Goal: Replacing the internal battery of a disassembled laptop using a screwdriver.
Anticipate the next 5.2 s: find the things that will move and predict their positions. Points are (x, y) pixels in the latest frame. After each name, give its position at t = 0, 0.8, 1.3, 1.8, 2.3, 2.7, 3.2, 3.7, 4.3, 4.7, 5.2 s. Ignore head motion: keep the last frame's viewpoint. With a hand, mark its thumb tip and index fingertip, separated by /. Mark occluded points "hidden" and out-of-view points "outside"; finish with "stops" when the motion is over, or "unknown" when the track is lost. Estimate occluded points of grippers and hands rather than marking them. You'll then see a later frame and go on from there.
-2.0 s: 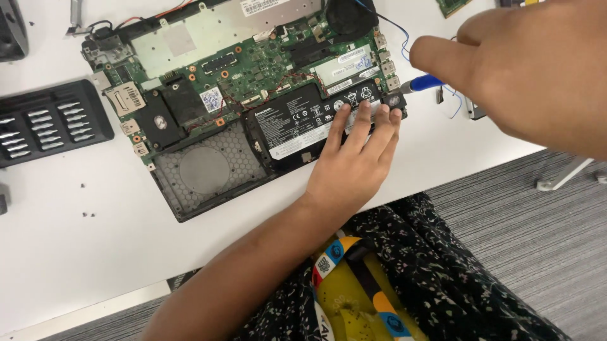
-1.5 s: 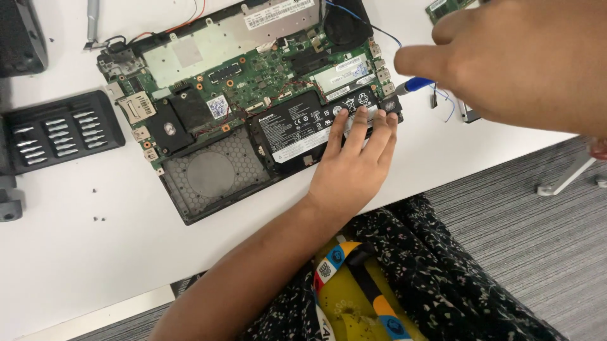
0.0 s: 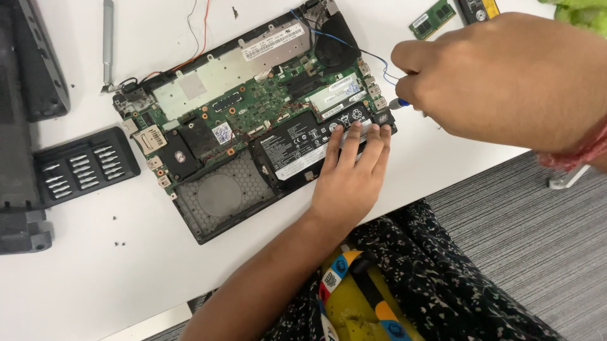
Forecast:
blue-handled screwdriver: (405, 101) (398, 101) (399, 115) (405, 107) (412, 99) (405, 96) (407, 93) (408, 97) (401, 106) (408, 96) (401, 101)
left hand: (376, 158)/(383, 127) (373, 157)/(379, 124) (399, 124)/(383, 92) (400, 117)/(390, 96) (399, 114)/(389, 101) (414, 114)/(397, 96) (405, 103)/(388, 92) (404, 115)/(402, 101) (389, 116)/(392, 102) (391, 115)/(388, 108) (391, 115)/(386, 97)
right hand: (444, 89)/(420, 81) (404, 99)/(421, 71) (412, 102)/(435, 94) (403, 103)/(405, 84) (429, 112)/(402, 99) (411, 100)/(401, 83) (459, 98)/(414, 79) (421, 103)/(433, 75) (406, 114)/(391, 117) (428, 111)/(407, 116) (411, 113)/(401, 107)

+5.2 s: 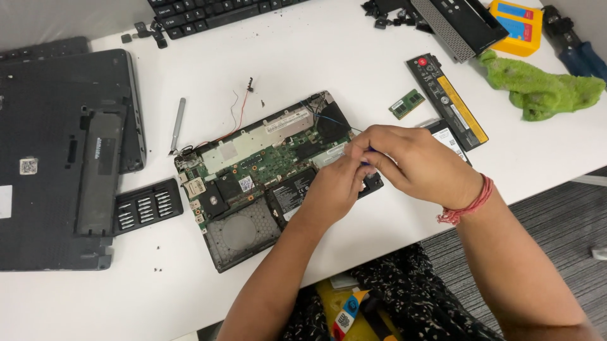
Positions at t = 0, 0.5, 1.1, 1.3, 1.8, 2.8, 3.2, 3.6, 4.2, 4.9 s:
blue-handled screwdriver: (368, 154) (378, 153) (385, 150) (382, 149) (382, 146) (372, 144) (375, 147) (372, 155) (367, 148) (379, 158)
left hand: (368, 167)/(365, 156) (369, 171)/(370, 152) (365, 168)/(370, 151) (344, 160)/(357, 147) (334, 148)/(348, 140) (334, 152)/(349, 146) (333, 153)/(348, 146) (336, 157)/(348, 149) (339, 163)/(353, 153) (323, 162)/(337, 147)
right hand: (366, 158)/(359, 154) (371, 159)/(369, 155) (375, 153)/(378, 142) (379, 152)/(380, 142) (374, 154)/(378, 143) (363, 152)/(368, 136) (364, 153)/(371, 140) (364, 160)/(364, 150) (370, 153)/(372, 144) (381, 156)/(383, 159)

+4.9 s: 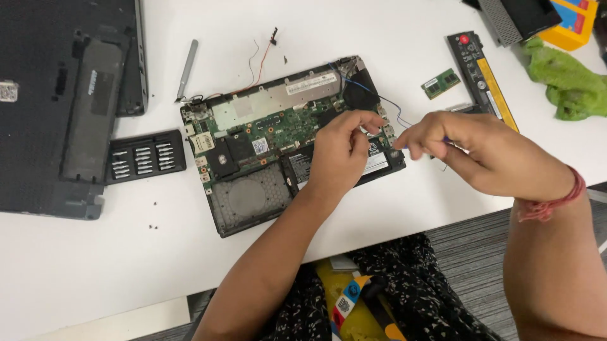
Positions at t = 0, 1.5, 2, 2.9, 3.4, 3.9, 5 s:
blue-handled screwdriver: (434, 143) (453, 139) (447, 129) (447, 157) (448, 142) (463, 142) (474, 131)
left hand: (358, 136)/(379, 121) (327, 105)/(349, 92) (321, 95)/(339, 84) (313, 94)/(330, 86) (313, 91)/(331, 82) (310, 95)/(328, 81) (303, 88)/(322, 78)
right hand: (436, 141)/(442, 146) (517, 126)/(486, 132) (495, 97)/(487, 134) (522, 150)/(473, 162) (506, 142)/(463, 151) (529, 142)/(479, 142) (541, 114)/(510, 118)

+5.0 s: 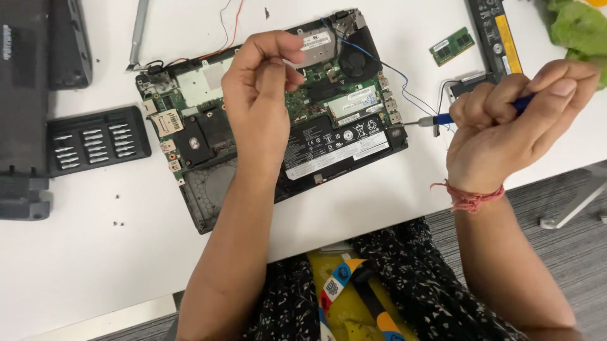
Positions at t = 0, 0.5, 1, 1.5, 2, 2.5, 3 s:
blue-handled screwdriver: (479, 112) (513, 147) (442, 156) (439, 159) (448, 158) (451, 159) (445, 179)
left hand: (274, 60)/(297, 48) (294, 186)/(286, 160) (304, 201)/(286, 172) (302, 200)/(287, 186) (303, 194)/(283, 188) (304, 203)/(287, 188) (306, 193)/(291, 183)
right hand: (563, 94)/(523, 97) (502, 125)/(491, 138) (403, 166)/(412, 130) (403, 158)/(410, 130) (411, 157)/(411, 143) (416, 154)/(408, 143) (416, 146)/(401, 139)

